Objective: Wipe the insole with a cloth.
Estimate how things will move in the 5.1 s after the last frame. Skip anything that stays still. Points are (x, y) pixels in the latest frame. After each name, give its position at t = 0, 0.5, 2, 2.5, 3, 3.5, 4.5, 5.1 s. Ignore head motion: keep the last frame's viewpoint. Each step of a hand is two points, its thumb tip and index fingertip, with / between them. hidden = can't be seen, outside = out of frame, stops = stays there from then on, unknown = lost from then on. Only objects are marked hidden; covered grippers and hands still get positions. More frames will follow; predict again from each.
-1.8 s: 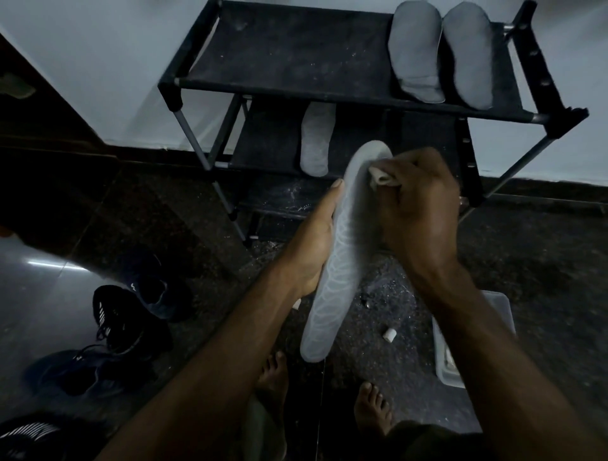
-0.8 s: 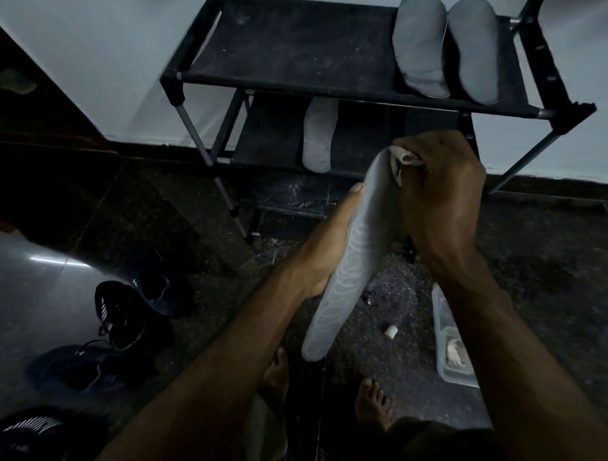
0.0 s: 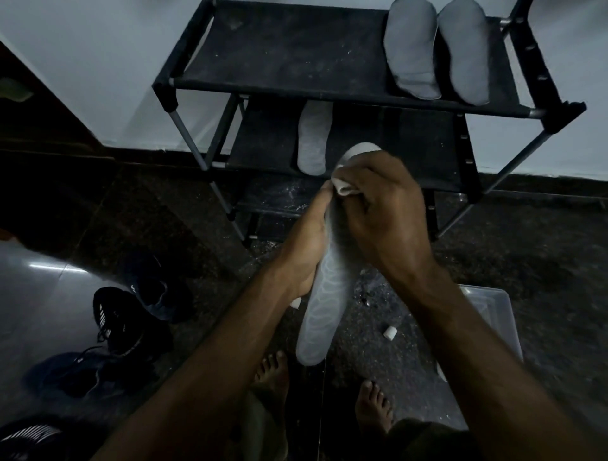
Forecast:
gray patterned insole: (339, 254) (337, 251) (338, 242) (329, 240) (326, 239) (333, 226) (328, 236) (337, 243)
small crumpled white cloth: (344, 185) (339, 187) (340, 194) (321, 203) (314, 205) (386, 162) (342, 199) (362, 192)
left hand: (335, 183)/(374, 197) (328, 183)/(363, 191) (308, 178)/(348, 186) (301, 175)/(345, 185) (299, 173)/(341, 184) (295, 169)/(345, 175) (299, 170)/(338, 183) (306, 177)/(344, 188)
right hand: (344, 180)/(343, 172) (335, 184)/(334, 175) (340, 188)/(336, 187) (326, 197)/(320, 194) (314, 200)/(307, 195) (379, 159)/(374, 146) (340, 190)/(335, 192) (358, 187)/(354, 180)

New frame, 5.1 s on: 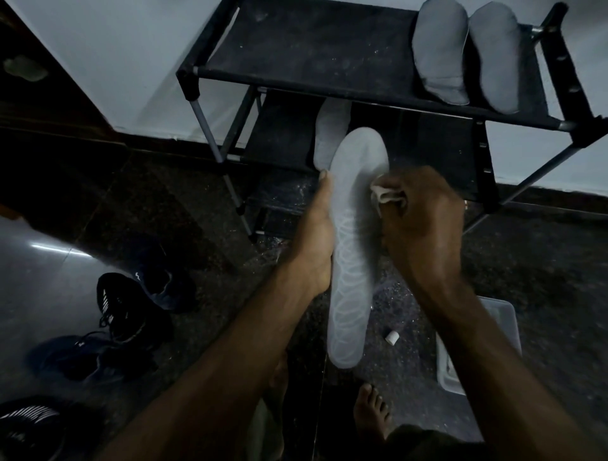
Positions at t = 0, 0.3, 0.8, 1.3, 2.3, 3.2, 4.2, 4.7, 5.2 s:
gray patterned insole: (355, 245) (357, 246) (362, 251) (358, 251) (358, 253) (368, 254) (353, 238) (331, 216) (333, 211)
small crumpled white cloth: (386, 195) (388, 188) (398, 185) (379, 191) (380, 182) (410, 170) (424, 166) (373, 196) (374, 200)
left hand: (329, 176)/(365, 190) (328, 176)/(363, 187) (341, 177)/(373, 191) (342, 182)/(369, 191) (348, 178)/(377, 193) (363, 185)/(405, 198) (323, 170)/(372, 180) (286, 160)/(345, 167) (299, 164)/(350, 165)
right hand: (382, 189)/(378, 182) (385, 183)/(383, 178) (397, 178)/(393, 175) (380, 186)/(372, 184) (380, 178)/(374, 173) (408, 164)/(403, 159) (421, 160)/(415, 148) (361, 194)/(359, 184) (361, 197)/(363, 189)

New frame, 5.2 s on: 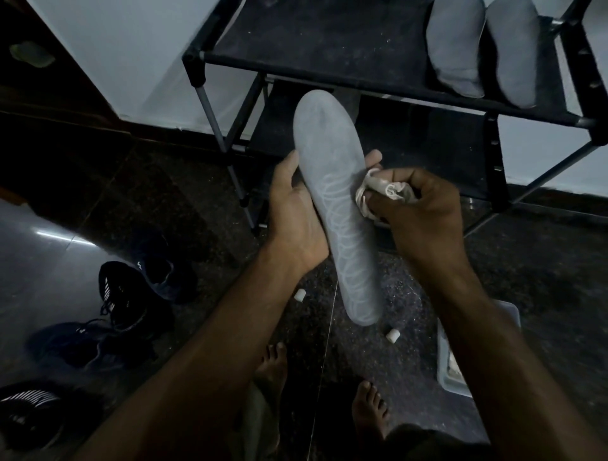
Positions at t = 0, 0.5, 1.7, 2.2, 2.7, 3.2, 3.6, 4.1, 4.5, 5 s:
gray patterned insole: (339, 203) (344, 205) (332, 201) (326, 202) (333, 206) (347, 207) (344, 209) (353, 211) stops
small crumpled white cloth: (382, 193) (383, 180) (349, 207) (347, 208) (346, 199) (361, 189) (347, 193) (357, 186) (339, 198) (351, 195)
left hand: (306, 154)/(358, 157) (300, 152)/(354, 157) (295, 143)/(359, 162) (288, 144)/(355, 157) (300, 148)/(372, 160) (313, 151)/(375, 162) (314, 148)/(371, 166) (322, 151)/(369, 163) (328, 141)/(373, 170) (321, 147)/(372, 167)
right hand: (368, 190)/(371, 181) (368, 178)/(373, 163) (336, 205)/(330, 192) (333, 207)/(327, 196) (335, 195)/(330, 188) (348, 180)/(347, 179) (334, 191)/(331, 175) (344, 183)/(342, 167) (336, 196)/(322, 174) (341, 192)/(333, 174)

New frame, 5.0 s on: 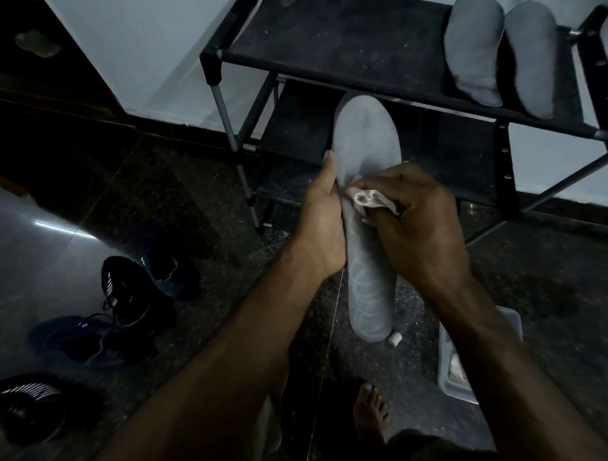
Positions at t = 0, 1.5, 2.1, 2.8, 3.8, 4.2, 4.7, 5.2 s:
gray patterned insole: (365, 219) (356, 214) (372, 214) (359, 188) (349, 169) (355, 170) (353, 165) (353, 173)
small crumpled white cloth: (371, 201) (357, 209) (393, 188) (406, 185) (394, 183) (382, 193) (363, 206) (357, 211)
left hand: (340, 151)/(389, 172) (327, 150)/(381, 166) (340, 155)/(390, 166) (315, 148)/(367, 157) (321, 168)/(357, 180) (333, 158)/(360, 185) (325, 172)/(350, 189) (323, 177)/(363, 190)
right hand: (360, 197)/(352, 179) (348, 209)/(337, 182) (381, 185)/(377, 167) (391, 185)/(387, 169) (381, 182)/(379, 167) (368, 193)/(369, 178) (362, 201)/(358, 196) (348, 208)/(345, 201)

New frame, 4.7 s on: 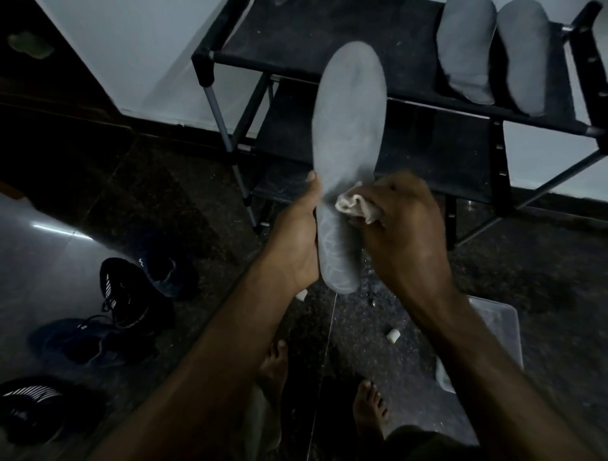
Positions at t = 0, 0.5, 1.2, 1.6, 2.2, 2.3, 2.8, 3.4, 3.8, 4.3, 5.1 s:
gray patterned insole: (346, 165) (346, 173) (359, 181) (361, 182) (358, 183) (360, 195) (364, 197) (365, 187) (372, 190) (380, 207) (346, 171)
small crumpled white cloth: (356, 206) (349, 211) (373, 197) (374, 195) (347, 206) (365, 195) (381, 191) (359, 196) (362, 194) (386, 182) (366, 202)
left hand: (317, 173)/(344, 189) (316, 178)/(356, 190) (342, 181)/(371, 199) (333, 185)/(378, 198) (323, 179)/(369, 191) (326, 180)/(374, 195) (333, 183)/(379, 199) (338, 182)/(385, 196) (354, 185)/(392, 196) (370, 189)/(396, 211) (314, 170)/(352, 182)
right hand: (355, 202)/(351, 196) (341, 208)/(338, 202) (365, 201)/(363, 185) (363, 197)/(363, 180) (339, 205)/(333, 188) (356, 192)/(355, 180) (369, 189)/(369, 177) (348, 196)/(343, 173) (354, 195)/(349, 174) (380, 181)/(376, 166) (354, 205)/(351, 186)

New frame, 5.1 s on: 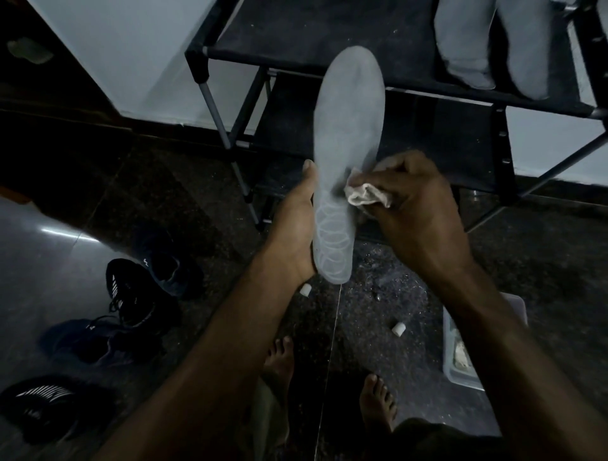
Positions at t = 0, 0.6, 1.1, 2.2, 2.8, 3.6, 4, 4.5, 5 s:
gray patterned insole: (343, 163) (341, 161) (342, 162) (340, 157) (339, 154) (348, 153) (355, 159) stops
small crumpled white cloth: (365, 194) (360, 193) (375, 184) (368, 186) (331, 212) (336, 205) (361, 188) (342, 195) (333, 200)
left hand: (311, 163)/(350, 174) (314, 161)/(346, 171) (311, 159)/(351, 173) (308, 162)/(359, 169) (308, 162)/(356, 174) (314, 165)/(362, 173) (327, 167)/(377, 177) (323, 169)/(366, 174) (322, 167)/(362, 179)
right hand: (352, 197)/(348, 178) (351, 195)/(349, 177) (366, 191)/(363, 169) (361, 189)/(357, 176) (327, 209)/(316, 201) (338, 198)/(330, 195) (356, 182)/(355, 176) (343, 190)/(336, 181) (332, 194)/(333, 190)

